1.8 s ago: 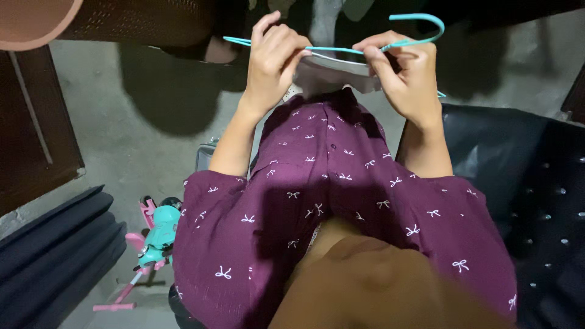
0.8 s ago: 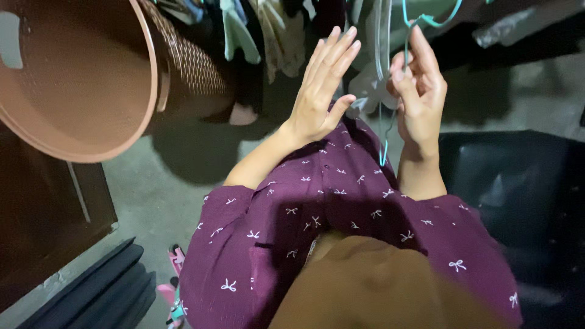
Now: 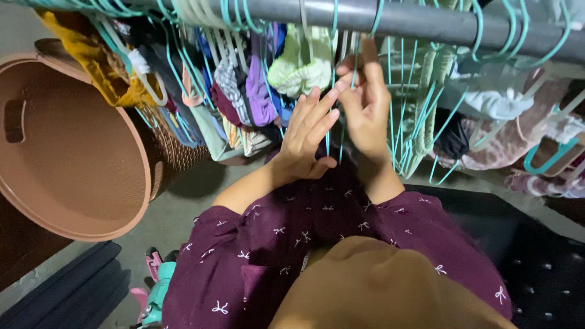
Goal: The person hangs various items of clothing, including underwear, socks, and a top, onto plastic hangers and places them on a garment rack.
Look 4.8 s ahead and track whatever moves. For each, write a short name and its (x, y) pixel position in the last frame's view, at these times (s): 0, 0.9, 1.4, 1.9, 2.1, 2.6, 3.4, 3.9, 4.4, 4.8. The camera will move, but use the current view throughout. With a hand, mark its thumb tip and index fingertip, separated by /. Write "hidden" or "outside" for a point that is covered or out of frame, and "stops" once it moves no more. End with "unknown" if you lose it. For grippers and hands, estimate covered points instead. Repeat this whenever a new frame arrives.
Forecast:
dusty pink bra: hidden hidden hidden hidden (104, 168) (104, 168) (115, 169) (72, 168) (64, 221) (172, 265)
left hand: (337, 160)/(333, 111) (221, 200)/(209, 160) (61, 199)/(40, 187) (121, 166)/(110, 152) (132, 177)/(123, 165) (127, 186)/(115, 174) (131, 183)/(125, 175) (64, 198)/(29, 184) (112, 229)/(98, 228) (184, 276)/(173, 282)
right hand: (338, 88)/(364, 40) (239, 180)/(236, 157) (52, 203)/(31, 192) (126, 148)/(130, 140) (144, 146)/(147, 139) (168, 164)/(172, 157) (163, 176)/(165, 170) (73, 159)/(82, 152) (100, 206)/(100, 160) (237, 267)/(228, 211)

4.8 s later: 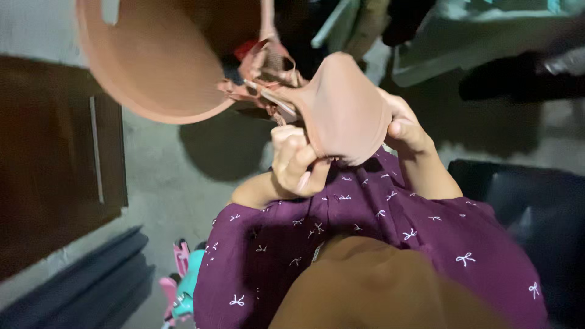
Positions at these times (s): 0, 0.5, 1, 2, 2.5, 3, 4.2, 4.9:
dusty pink bra: (334, 105) (487, 118) outside outside outside outside outside outside
left hand: (323, 151)/(323, 143) (456, 133)/(463, 119) (559, 150)/(573, 136) outside outside outside outside outside
right hand: (392, 128)/(354, 87) (486, 130)/(462, 144) (584, 157)/outside outside outside outside outside outside

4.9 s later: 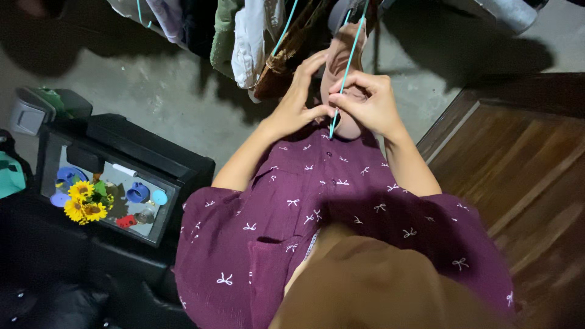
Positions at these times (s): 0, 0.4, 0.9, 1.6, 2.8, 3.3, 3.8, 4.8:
dusty pink bra: (344, 78) (333, 103) (316, 96) (301, 86) (305, 79) (300, 84) (320, 88) (309, 79)
teal plastic hanger with grey garment: (352, 53) (354, 58) (351, 51) (351, 46) (367, 39) (369, 39) (353, 41) (331, 35)
left hand: (336, 116)/(324, 58) (335, 103)/(327, 74) (295, 112)/(290, 86) (268, 93)/(261, 78) (260, 90)/(257, 81) (240, 81)/(235, 71) (299, 95)/(283, 92) (294, 95)/(296, 83)
right hand: (332, 98)/(335, 90) (337, 98)/(342, 91) (333, 85)/(332, 73) (334, 68)/(331, 65) (343, 62)/(339, 62) (345, 62)/(340, 66) (329, 88)/(322, 69) (325, 77)/(329, 49)

